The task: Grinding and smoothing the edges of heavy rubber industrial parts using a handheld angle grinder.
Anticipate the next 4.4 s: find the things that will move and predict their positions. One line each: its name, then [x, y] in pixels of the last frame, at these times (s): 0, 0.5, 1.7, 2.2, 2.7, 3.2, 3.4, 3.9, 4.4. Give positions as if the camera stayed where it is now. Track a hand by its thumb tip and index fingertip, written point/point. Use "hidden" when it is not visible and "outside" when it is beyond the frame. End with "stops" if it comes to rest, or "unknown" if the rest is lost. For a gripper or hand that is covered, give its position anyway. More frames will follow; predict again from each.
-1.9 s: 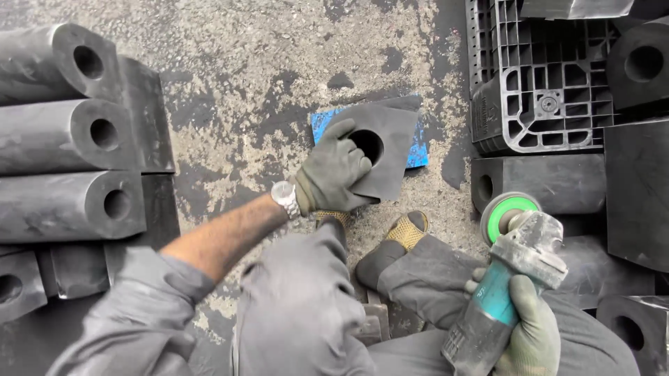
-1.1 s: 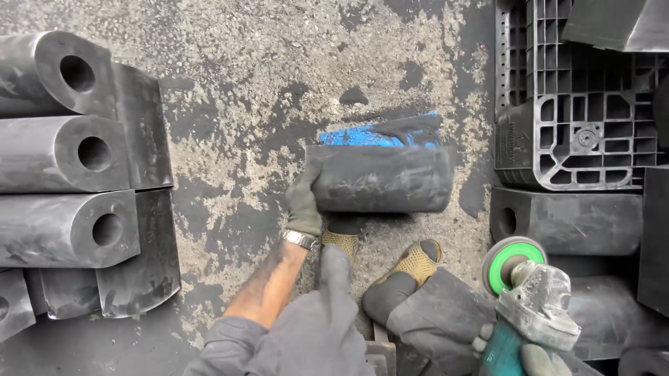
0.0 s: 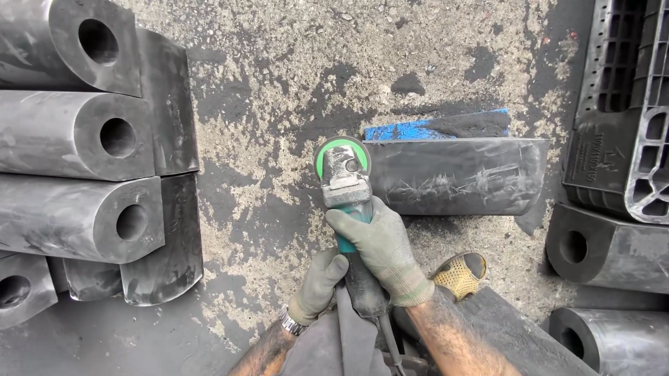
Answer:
black D-shaped rubber block with hole: [452, 178] [452, 178] [452, 178] [452, 178] [446, 182] [405, 193] [381, 188] [275, 175] [420, 181]
teal angle grinder with green disc: [353, 219] [398, 218] [552, 223] [603, 238] outside outside [656, 248] [596, 234] [647, 258]
left hand: [341, 261]/[357, 264] [379, 252]/[391, 262] [518, 258]/[518, 259] [400, 187]/[375, 163] [520, 200]/[521, 194] [434, 233]/[442, 229] [411, 242]/[388, 201] [302, 189]/[254, 217] [465, 235]/[426, 216]
right hand: [332, 214]/[342, 206] [381, 210]/[383, 204] [567, 204]/[540, 201] [642, 224]/[599, 212] outside outside outside/[655, 217] [635, 224]/[588, 209] outside/[652, 221]

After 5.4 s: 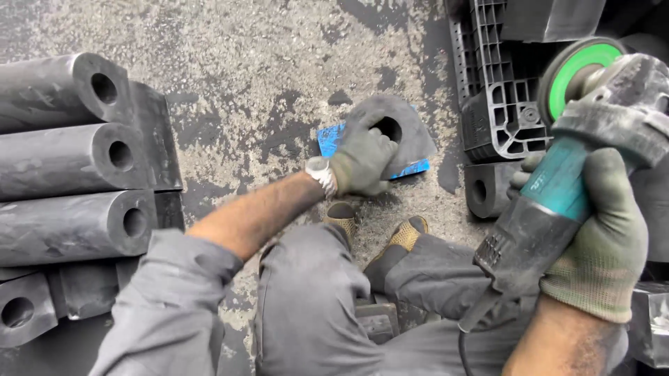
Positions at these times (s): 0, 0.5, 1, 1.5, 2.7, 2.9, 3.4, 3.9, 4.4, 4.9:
teal angle grinder with green disc: [570, 172] [497, 238] [448, 257] [441, 249] [426, 241] [448, 243] [440, 241] [440, 239] [437, 234] [433, 228]
left hand: [383, 183]/[375, 160] [402, 176]/[400, 144] [418, 288]/[424, 279] [438, 283]/[423, 287] [427, 277]/[417, 282] [444, 276]/[424, 290] [439, 284]/[432, 284] [436, 282]/[440, 279] [428, 277]/[439, 266] [429, 261]/[418, 272]
right hand: [610, 161]/[570, 151] [523, 230]/[490, 214] [448, 248]/[440, 232] [441, 239]/[431, 233] [425, 235]/[418, 226] [450, 229]/[440, 227] [436, 227]/[426, 226] [439, 223]/[429, 224] [436, 220]/[426, 221] [430, 217]/[424, 211]

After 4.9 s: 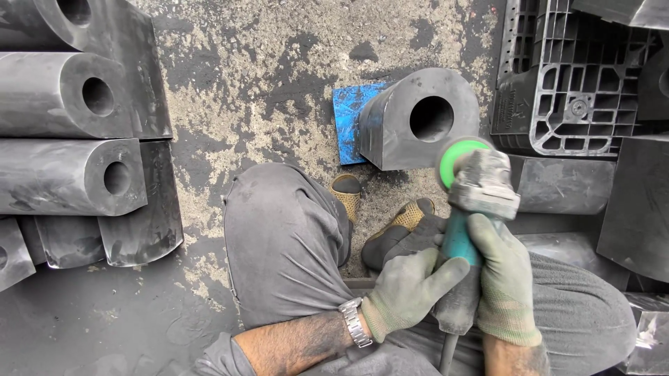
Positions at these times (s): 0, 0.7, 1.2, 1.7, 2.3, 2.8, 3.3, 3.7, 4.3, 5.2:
teal angle grinder with green disc: [468, 232] [451, 233] [442, 234] [434, 233] [449, 233] [457, 227] [474, 218] [464, 233] [477, 241] [487, 246]
left hand: [463, 269]/[441, 273] [447, 269]/[432, 271] [438, 271]/[423, 276] [431, 268]/[422, 272] [446, 266]/[432, 273] [449, 264]/[443, 260] [463, 251]/[446, 259] [456, 265]/[445, 266] [461, 271]/[444, 276] [462, 286]/[472, 273]
right hand: [470, 220]/[458, 210] [456, 223]/[448, 209] [449, 223]/[442, 210] [437, 222]/[429, 212] [451, 222]/[440, 218] [457, 219]/[445, 209] [470, 205]/[456, 195] [463, 221]/[449, 211] [481, 229]/[466, 219] [495, 236]/[473, 225]

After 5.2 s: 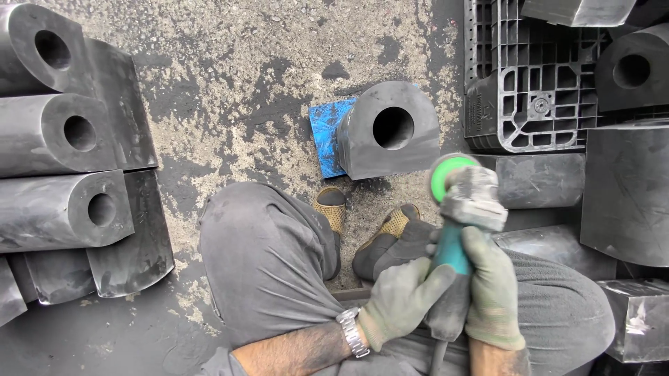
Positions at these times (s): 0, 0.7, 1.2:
teal angle grinder with green disc: [460, 244] [425, 249] [430, 243]
left hand: [441, 286]/[449, 272] [422, 283]/[415, 283] [427, 277]/[416, 283]
right hand: [465, 234]/[446, 225] [426, 239]/[417, 231] [437, 230]/[426, 225]

